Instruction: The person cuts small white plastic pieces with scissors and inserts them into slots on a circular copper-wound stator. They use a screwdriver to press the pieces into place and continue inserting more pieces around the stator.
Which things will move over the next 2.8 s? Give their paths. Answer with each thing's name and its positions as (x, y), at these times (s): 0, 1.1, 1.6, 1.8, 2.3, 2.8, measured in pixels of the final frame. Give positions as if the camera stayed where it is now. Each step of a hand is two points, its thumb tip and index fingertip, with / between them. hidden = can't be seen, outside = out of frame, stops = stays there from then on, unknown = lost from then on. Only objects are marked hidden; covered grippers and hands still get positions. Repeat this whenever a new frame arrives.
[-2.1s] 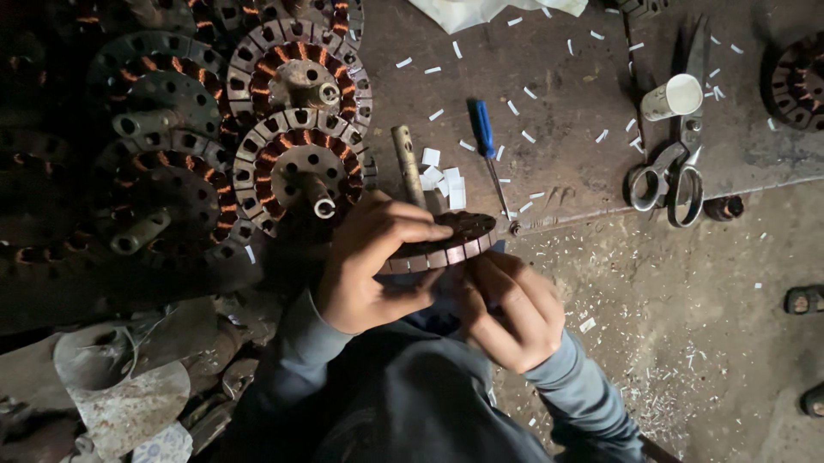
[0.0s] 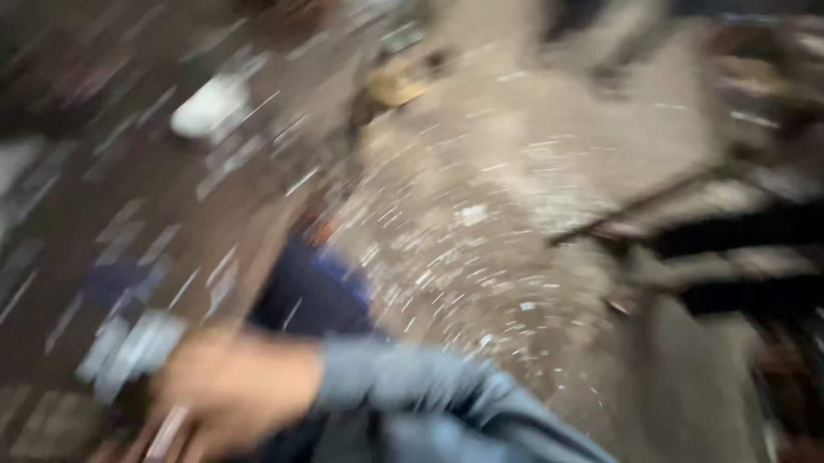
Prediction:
copper-wound stator with metal shaft: (162, 432) (178, 380) (183, 380) (187, 370) (186, 324) (30, 119)
left hand: (185, 418)/(144, 409) (129, 417)/(58, 392) (115, 357)/(123, 346) (127, 356)/(118, 363) (140, 341)/(123, 356) (42, 110)/(43, 119)
right hand: outside/(153, 412) (223, 381)/(191, 339) (235, 345)/(196, 339) (241, 331)/(193, 330) (246, 280)/(176, 264) (378, 117)/(364, 100)

